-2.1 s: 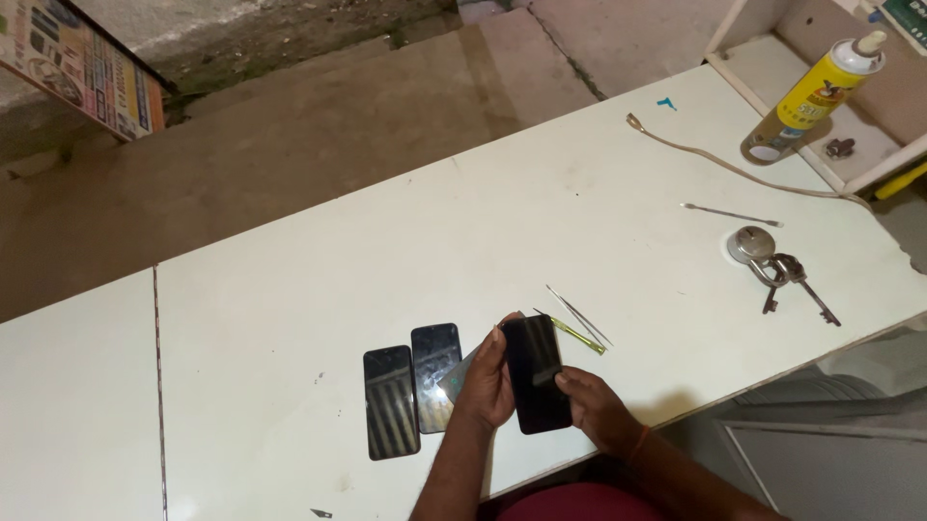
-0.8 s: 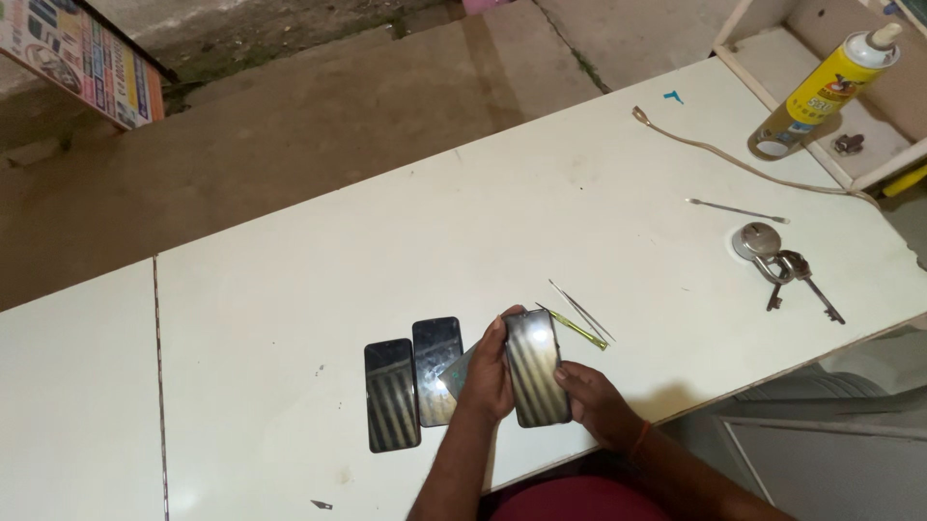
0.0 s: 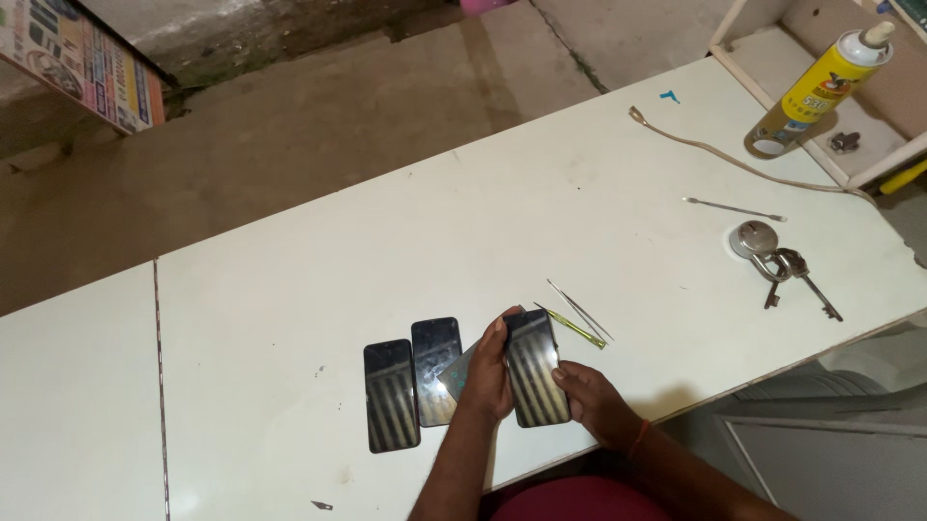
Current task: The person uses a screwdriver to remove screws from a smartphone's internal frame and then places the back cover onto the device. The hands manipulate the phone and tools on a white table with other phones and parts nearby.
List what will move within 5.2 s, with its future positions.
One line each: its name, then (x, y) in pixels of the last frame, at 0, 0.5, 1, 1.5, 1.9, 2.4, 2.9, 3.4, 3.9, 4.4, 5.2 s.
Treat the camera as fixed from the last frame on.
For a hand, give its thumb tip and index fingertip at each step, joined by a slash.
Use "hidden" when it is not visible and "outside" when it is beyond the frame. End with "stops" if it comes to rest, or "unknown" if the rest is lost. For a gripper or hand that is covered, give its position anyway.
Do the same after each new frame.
black smartphone: (536, 368) (536, 369) (537, 372) (539, 370) (538, 373) (536, 372) (534, 375) (525, 372) (512, 375) (522, 375) (523, 383)
left hand: (500, 320)/(521, 310) (501, 320)/(521, 312) (505, 325)/(520, 312) (512, 326)/(524, 314) (505, 326)/(522, 316) (497, 323)/(520, 316) (504, 325)/(519, 317) (488, 321)/(513, 320) (479, 321)/(510, 340) (497, 320)/(516, 333) (507, 326)/(520, 341)
right hand: (556, 369)/(536, 377) (557, 371)/(535, 378) (557, 376)/(536, 378) (561, 373)/(540, 378) (561, 374)/(541, 381) (555, 377)/(536, 381) (555, 381)/(537, 378) (549, 395)/(540, 384) (524, 412)/(522, 395) (535, 406)/(528, 385) (539, 364)/(534, 368)

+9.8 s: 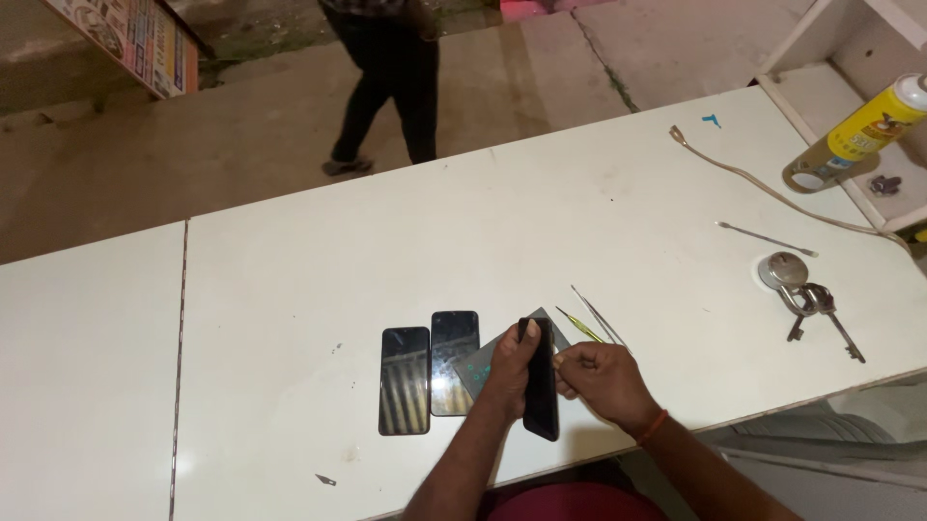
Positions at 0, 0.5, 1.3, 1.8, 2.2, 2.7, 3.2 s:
right hand: (557, 358)/(552, 371) (559, 360)/(554, 368) (557, 359)/(554, 371) (557, 357)/(554, 369) (557, 360)/(552, 371) (566, 363)/(555, 380) (645, 330)/(654, 314)

